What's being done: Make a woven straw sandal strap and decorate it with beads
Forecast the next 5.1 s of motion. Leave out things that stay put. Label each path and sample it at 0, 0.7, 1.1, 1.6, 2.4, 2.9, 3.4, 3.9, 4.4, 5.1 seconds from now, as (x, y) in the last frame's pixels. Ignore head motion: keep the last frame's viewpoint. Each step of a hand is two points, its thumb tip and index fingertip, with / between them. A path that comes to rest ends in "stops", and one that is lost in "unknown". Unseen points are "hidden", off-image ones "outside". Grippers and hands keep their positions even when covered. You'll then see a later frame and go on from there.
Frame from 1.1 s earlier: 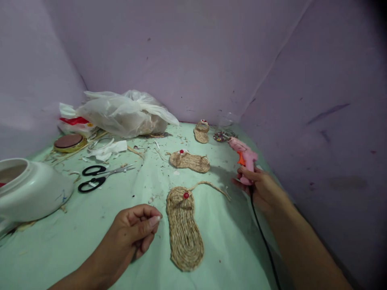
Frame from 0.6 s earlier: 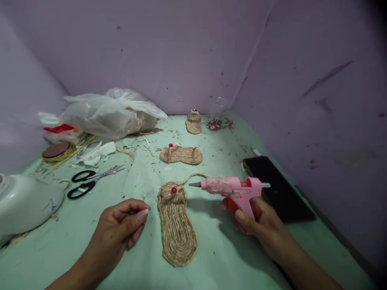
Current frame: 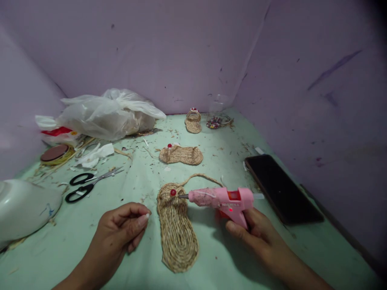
pink hot glue gun: (228, 201) (228, 200) (228, 200) (228, 201) (227, 150) (221, 151) stops
small white bead: (148, 215) (148, 216) (148, 215) (148, 215) (150, 217) (158, 226) (164, 237) (184, 194) (180, 196) (177, 194)
left hand: (149, 215)/(149, 218) (150, 214)/(149, 218) (149, 215)/(148, 218) (149, 214)/(149, 218) (150, 217)/(150, 218) (162, 224)/(161, 236) (169, 236)/(163, 249) (159, 205)/(161, 191) (162, 209)/(166, 195) (164, 210)/(168, 195)
right hand: (225, 222)/(222, 222) (225, 221)/(223, 221) (224, 220)/(222, 220) (225, 220)/(224, 222) (219, 155)/(223, 156) (174, 224)/(169, 221) (170, 240)/(161, 244) (186, 194)/(184, 196) (184, 195)/(180, 197) (181, 192)/(180, 197)

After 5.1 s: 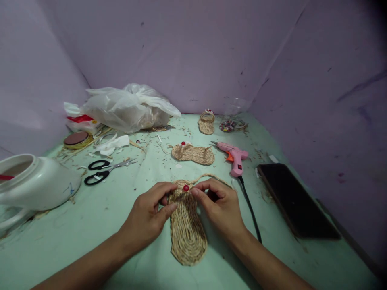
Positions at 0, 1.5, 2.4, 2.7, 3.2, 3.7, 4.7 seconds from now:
small white bead: hidden hidden hidden hidden hidden (152, 195) (169, 235)
left hand: (177, 203)/(180, 189) (171, 204)/(178, 190) (171, 202)/(175, 187) (170, 198)/(173, 187) (108, 162)/(111, 159) (147, 197)/(153, 197) (173, 233)/(165, 243)
right hand: (194, 189)/(192, 193) (194, 191)/(191, 192) (201, 187)/(195, 190) (197, 188)/(195, 192) (211, 180)/(212, 184) (227, 169)/(228, 171) (174, 236)/(164, 238)

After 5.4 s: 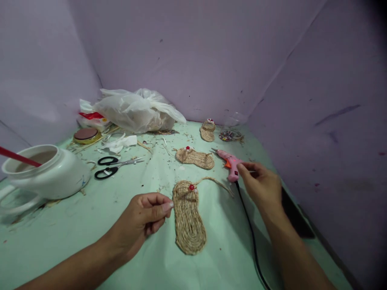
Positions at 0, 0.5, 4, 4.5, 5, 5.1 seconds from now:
pink hot glue gun: (231, 162) (239, 156) (251, 205) (249, 205) (265, 183) (260, 166)
small white bead: (172, 204) (165, 195) (167, 199) stops
left hand: (176, 205)/(172, 209) (167, 195)/(165, 199) (169, 199)/(169, 203) stops
right hand: (236, 166)/(235, 169) (233, 168)/(236, 169) (244, 228)/(235, 206) (244, 227)/(235, 205) (249, 207)/(246, 201) (250, 181)/(252, 177)

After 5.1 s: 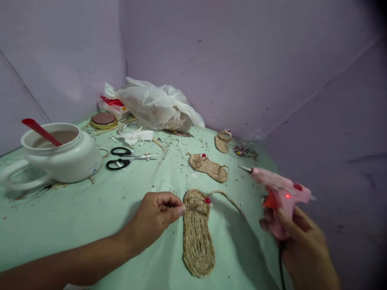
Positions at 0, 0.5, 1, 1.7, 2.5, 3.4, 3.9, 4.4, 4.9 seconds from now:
pink hot glue gun: (282, 192) (248, 177) stops
small white bead: (184, 208) (188, 203) (204, 201) (205, 201) (218, 220) (215, 216) (204, 204) stops
left hand: (186, 209)/(184, 212) (190, 205)/(188, 210) (207, 201)/(207, 207) (208, 205)/(207, 208) (227, 225)/(216, 230) (227, 221)/(213, 227) (209, 208)/(204, 212) (206, 204)/(208, 208) (204, 203)/(205, 208)
right hand: (276, 207)/(275, 203) (252, 195)/(254, 185) (210, 216)/(216, 191) (218, 214)/(224, 192) (231, 223)/(228, 225) (224, 222)/(222, 221) (235, 209)/(232, 210) (209, 213)/(205, 207) (209, 212)/(205, 207)

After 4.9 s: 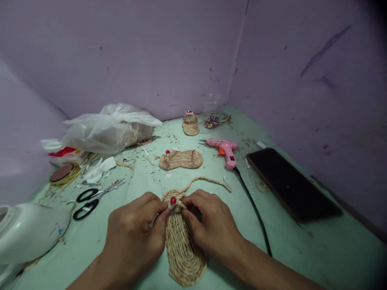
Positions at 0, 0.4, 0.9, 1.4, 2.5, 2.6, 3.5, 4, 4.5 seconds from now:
left hand: (167, 210)/(171, 213) (167, 205)/(171, 212) (168, 207)/(170, 213) (160, 204)/(163, 207) (155, 199)/(158, 204) (139, 190)/(142, 193) (135, 215)/(141, 222) (141, 194)/(141, 197) (145, 182)/(146, 184)
right hand: (186, 211)/(181, 208) (186, 211)/(181, 209) (187, 211)/(181, 209) (187, 212)/(182, 208) (183, 204)/(181, 211) (186, 202)/(186, 210) (198, 190)/(203, 190) (224, 153)/(227, 154) (220, 153)/(223, 155)

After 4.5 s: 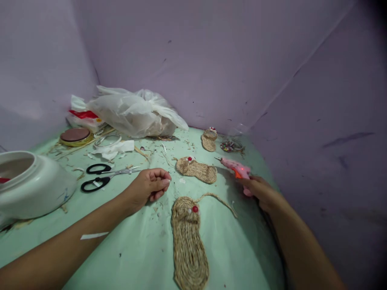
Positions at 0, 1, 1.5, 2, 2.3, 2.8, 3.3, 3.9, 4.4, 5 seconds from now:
pink hot glue gun: (241, 172) (238, 224) (238, 225) (238, 226) (241, 223) (239, 177) (245, 178) stops
small white bead: (169, 181) (166, 182) (167, 182) (167, 182) (168, 182) (179, 184) (199, 197) (198, 200) (198, 205) (198, 204)
left hand: (173, 181)/(169, 181) (174, 181)/(168, 182) (173, 181)/(168, 182) (173, 179)/(169, 181) (174, 180)/(169, 182) (183, 184)/(180, 183) (205, 195)/(202, 199) (204, 197)/(204, 204) (205, 201)/(204, 209) (198, 187)/(196, 187)
right hand: (237, 178)/(240, 182) (240, 242)/(233, 227) (239, 239)/(233, 233) (239, 243)/(232, 236) (242, 237)/(234, 229) (239, 188)/(235, 183) (199, 205)/(199, 202) (197, 203)/(198, 204) (199, 203)/(197, 204) (200, 202)/(199, 202)

